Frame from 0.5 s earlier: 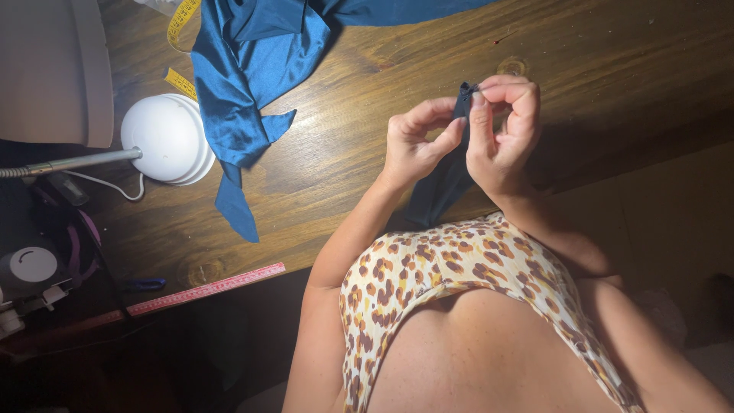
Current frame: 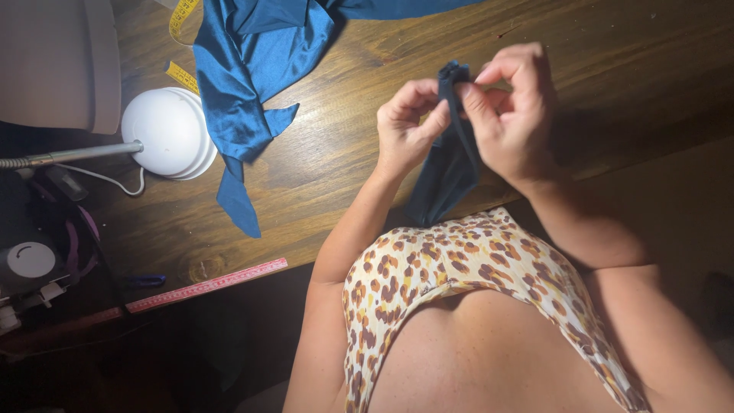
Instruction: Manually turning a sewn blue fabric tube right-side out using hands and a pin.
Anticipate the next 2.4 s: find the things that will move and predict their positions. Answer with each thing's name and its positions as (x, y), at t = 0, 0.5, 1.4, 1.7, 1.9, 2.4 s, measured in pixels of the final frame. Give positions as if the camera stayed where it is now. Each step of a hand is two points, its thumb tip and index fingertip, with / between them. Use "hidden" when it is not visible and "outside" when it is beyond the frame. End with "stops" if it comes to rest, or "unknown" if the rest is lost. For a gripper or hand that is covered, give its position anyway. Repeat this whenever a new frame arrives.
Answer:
thin metal pin: hidden hidden (463, 79) (465, 62) hidden hidden
left hand: (455, 109)/(451, 95) (451, 94)/(446, 78) (455, 105)/(452, 90) (459, 107)/(457, 95) (458, 106)/(455, 96) (453, 107)/(450, 94)
right hand: (464, 84)/(478, 85) (452, 104)/(457, 95) (468, 91)/(477, 62) (470, 33)/(484, 40) (500, 2)/(513, 5) (495, 48)/(503, 43)

